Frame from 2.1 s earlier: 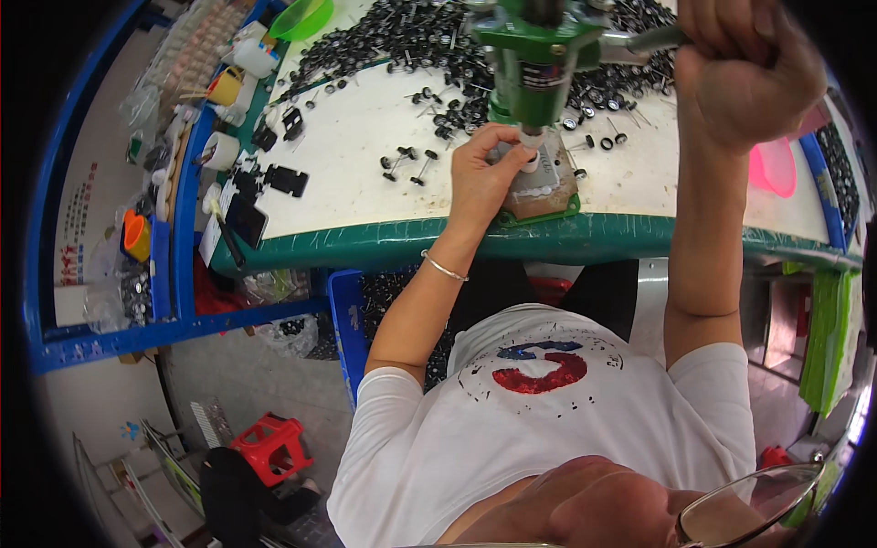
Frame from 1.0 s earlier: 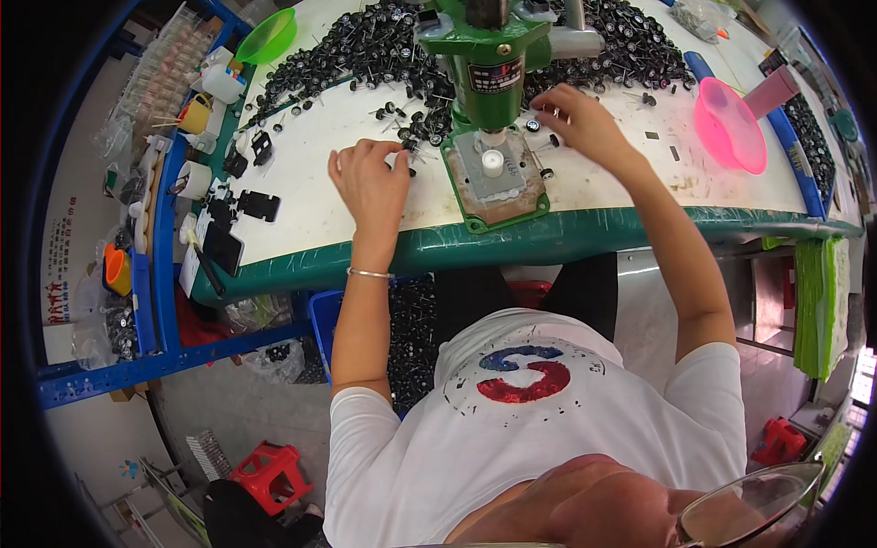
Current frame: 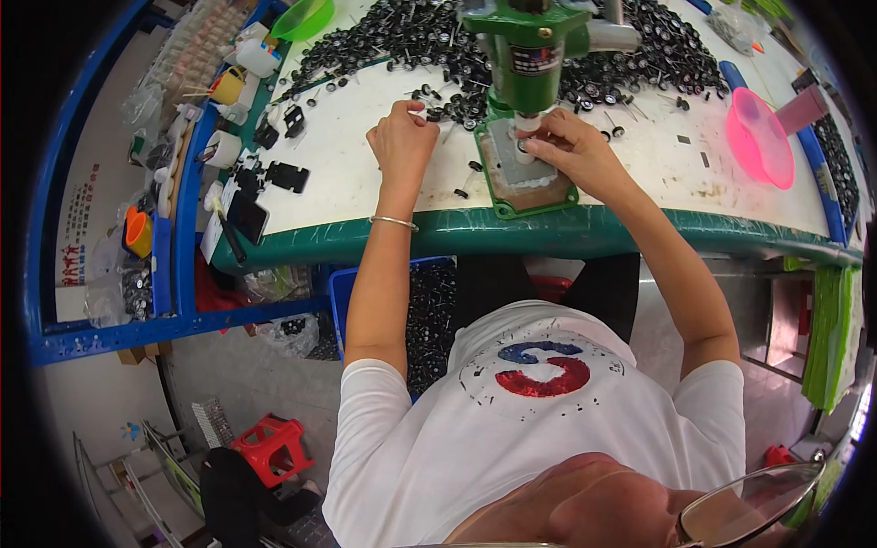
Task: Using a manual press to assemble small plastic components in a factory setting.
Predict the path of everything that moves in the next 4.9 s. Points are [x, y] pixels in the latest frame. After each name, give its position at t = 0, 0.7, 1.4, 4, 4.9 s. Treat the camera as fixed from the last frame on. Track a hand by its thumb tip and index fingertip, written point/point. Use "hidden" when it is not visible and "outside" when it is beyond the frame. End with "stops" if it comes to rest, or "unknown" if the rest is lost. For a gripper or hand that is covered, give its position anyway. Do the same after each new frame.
metal press lever: [614, 11] [614, 11] [614, 11] [634, 12] [612, 8]
black wheel with axle: [425, 115] [428, 93] [506, 132] [529, 139] hidden
left hand: [423, 130]/[421, 115] [431, 101]/[428, 82] [506, 143]/[506, 136] [537, 138]/[534, 127] [445, 188]/[422, 161]
right hand: [530, 144]/[521, 137] [535, 153]/[526, 135] [580, 116]/[572, 97] unknown

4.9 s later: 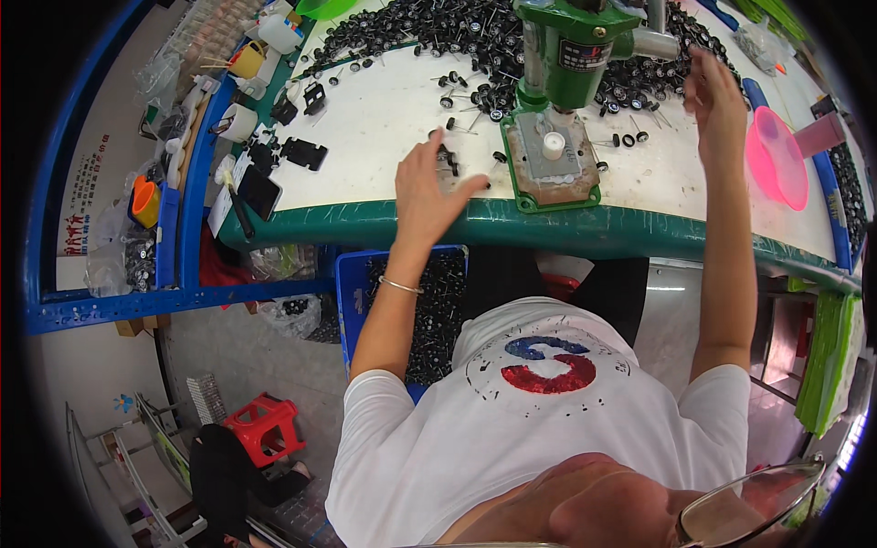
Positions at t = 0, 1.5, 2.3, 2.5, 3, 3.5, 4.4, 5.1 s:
metal press lever: [656, 15] [656, 15] [656, 15] [656, 15] [656, 15] [656, 15] [665, 14] [729, 46]
black wheel with axle: hidden [455, 126] [487, 118] [484, 128] [488, 133] [518, 122] [560, 124] [557, 135]
small black wheel: hidden hidden [615, 114] [625, 112] [596, 123] [555, 139] stops
left hand: [469, 175]/[448, 146] [454, 123]/[434, 139] [488, 128]/[485, 121] [489, 139]/[486, 132] [494, 144]/[490, 136] [518, 134]/[517, 124] [563, 130]/[563, 119] [556, 138]/[557, 131]
right hand: [707, 59]/[688, 49] [627, 130]/[623, 116] [621, 120]/[620, 111] [625, 118]/[621, 108] [565, 152]/[561, 141] [558, 152]/[554, 130] unknown

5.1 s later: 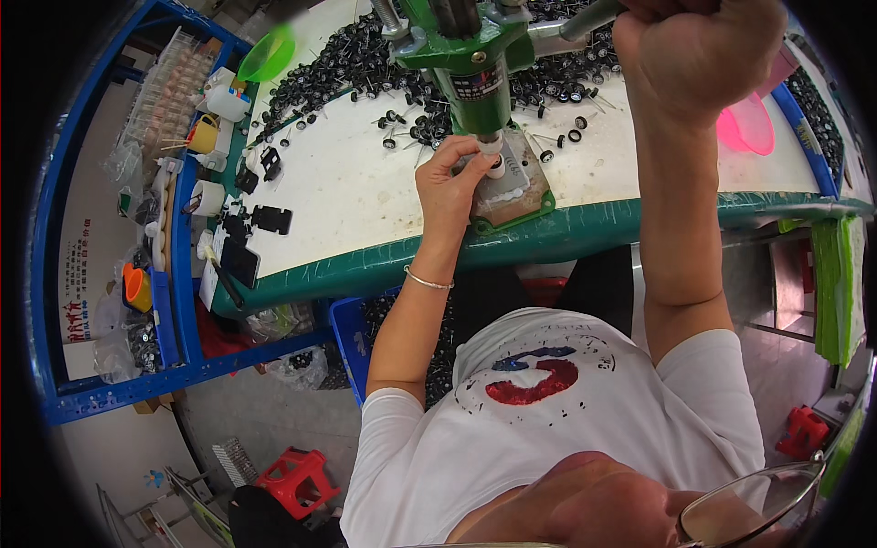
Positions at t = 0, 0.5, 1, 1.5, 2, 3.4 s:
metal press lever: [598, 15] [552, 4] stops
black wheel with axle: [491, 155] [483, 156] [416, 167] [408, 175] stops
small black wheel: [495, 163] [483, 164] [422, 168] stops
black wheel with axle: hidden hidden hidden [395, 155] [383, 137] [489, 144]
small black wheel: hidden hidden hidden hidden [584, 102] [496, 158]
left hand: [493, 156]/[493, 148] [483, 146]/[482, 135] [419, 171]/[413, 168] [414, 149]/[411, 150] [388, 148]/[383, 146] [495, 146]/[493, 137]

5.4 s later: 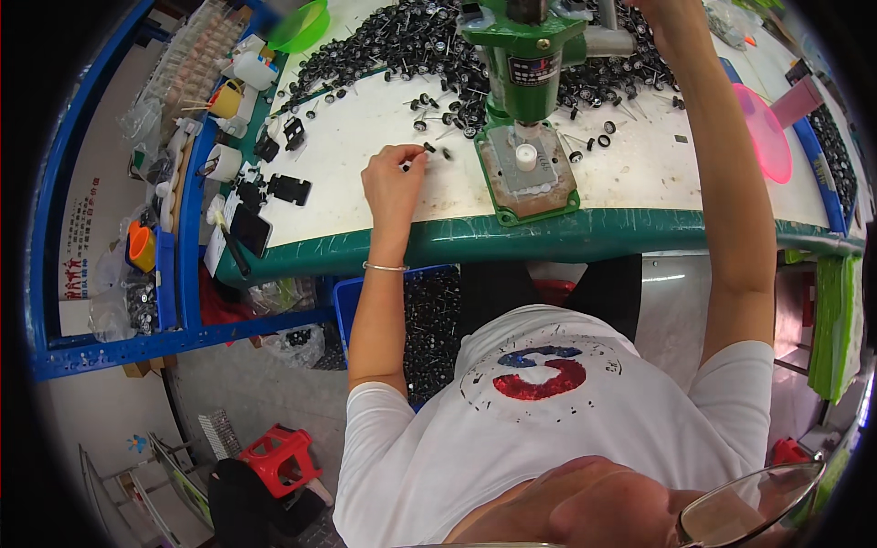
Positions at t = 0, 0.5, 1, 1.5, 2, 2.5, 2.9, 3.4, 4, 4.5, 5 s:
black wheel with axle: hidden hidden [501, 208] [469, 216] [439, 223] [416, 126] [427, 118] [409, 156] [449, 165] [480, 154] [518, 141]
small black wheel: hidden hidden hidden hidden hidden hidden hidden [603, 112] [574, 106] [521, 153] [525, 156]
left hand: [420, 156]/[418, 154] [506, 174]/[505, 168] [526, 199]/[528, 192] [471, 184]/[469, 176] [466, 200]/[465, 186] [421, 137]/[411, 114] [434, 122]/[427, 114] [415, 157]/[411, 145] [451, 173]/[444, 154] [484, 166]/[481, 156] [526, 148]/[523, 139]
right hand: outside [638, 112]/[631, 112] [577, 165]/[572, 156] [588, 155]/[584, 146] [579, 176]/[575, 163] [515, 222]/[495, 207] [616, 120]/[610, 109] [612, 116]/[609, 112] [579, 115]/[575, 102] [529, 161]/[523, 144] [582, 106]/[574, 81]

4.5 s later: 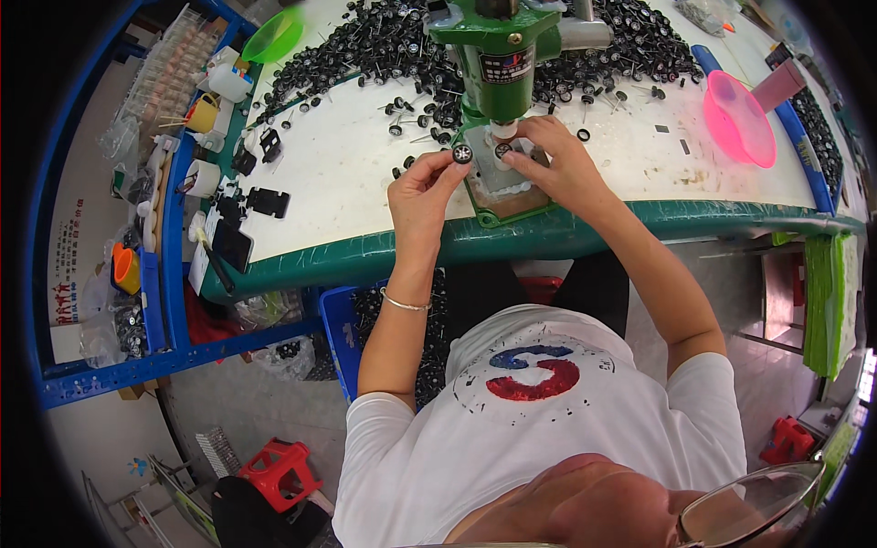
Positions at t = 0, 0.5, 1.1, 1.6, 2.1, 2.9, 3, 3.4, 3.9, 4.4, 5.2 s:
metal press lever: [584, 10] [584, 10] [593, 12] hidden hidden [608, 17] [603, 16] [579, 0] outside stops
black wheel with axle: [462, 153] [500, 138] [503, 140] [505, 144] [500, 146] [509, 144] [507, 144] [477, 131] [435, 164] hidden hidden
left hand: [466, 165]/[462, 155] [508, 146]/[505, 137] [508, 142]/[506, 134] [506, 145]/[503, 144] [498, 148]/[495, 136] [511, 146]/[509, 139] [511, 147]/[510, 139] [479, 139]/[478, 132] [443, 173]/[435, 155] [323, 256]/[315, 249] [403, 286]/[403, 277]
right hand: [512, 158]/[505, 142] [564, 100]/[556, 75] unknown

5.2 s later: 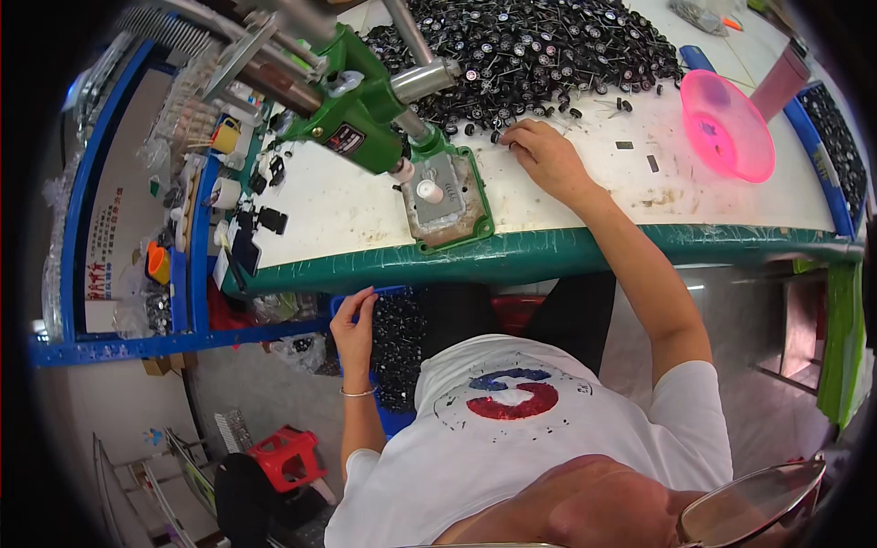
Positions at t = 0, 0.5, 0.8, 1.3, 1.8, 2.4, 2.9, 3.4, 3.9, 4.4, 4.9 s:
black wheel with axle: hidden hidden hidden hidden hidden hidden hidden [400, 190] [406, 184] [380, 196] [413, 183]
small black wheel: hidden hidden hidden hidden hidden hidden hidden hidden [498, 137] [439, 183] [439, 184]
left hand: [370, 299]/[371, 291] [382, 264]/[381, 255] [359, 212]/[358, 204] [365, 216]/[364, 208] [377, 217]/[377, 209] [393, 209]/[394, 200] [384, 222]/[385, 213] [380, 199]/[380, 188] [412, 192]/[408, 179] [381, 195]/[380, 184] [414, 193]/[417, 184]
right hand: [516, 147]/[507, 141] [489, 146]/[498, 102] [476, 140]/[484, 96] [470, 144]/[468, 112] [483, 148]/[476, 124] [430, 60]/[417, 59] [462, 109]/[461, 98] [490, 154]/[485, 144] [500, 144]/[497, 131] [437, 196]/[432, 179] [469, 159]/[464, 128]

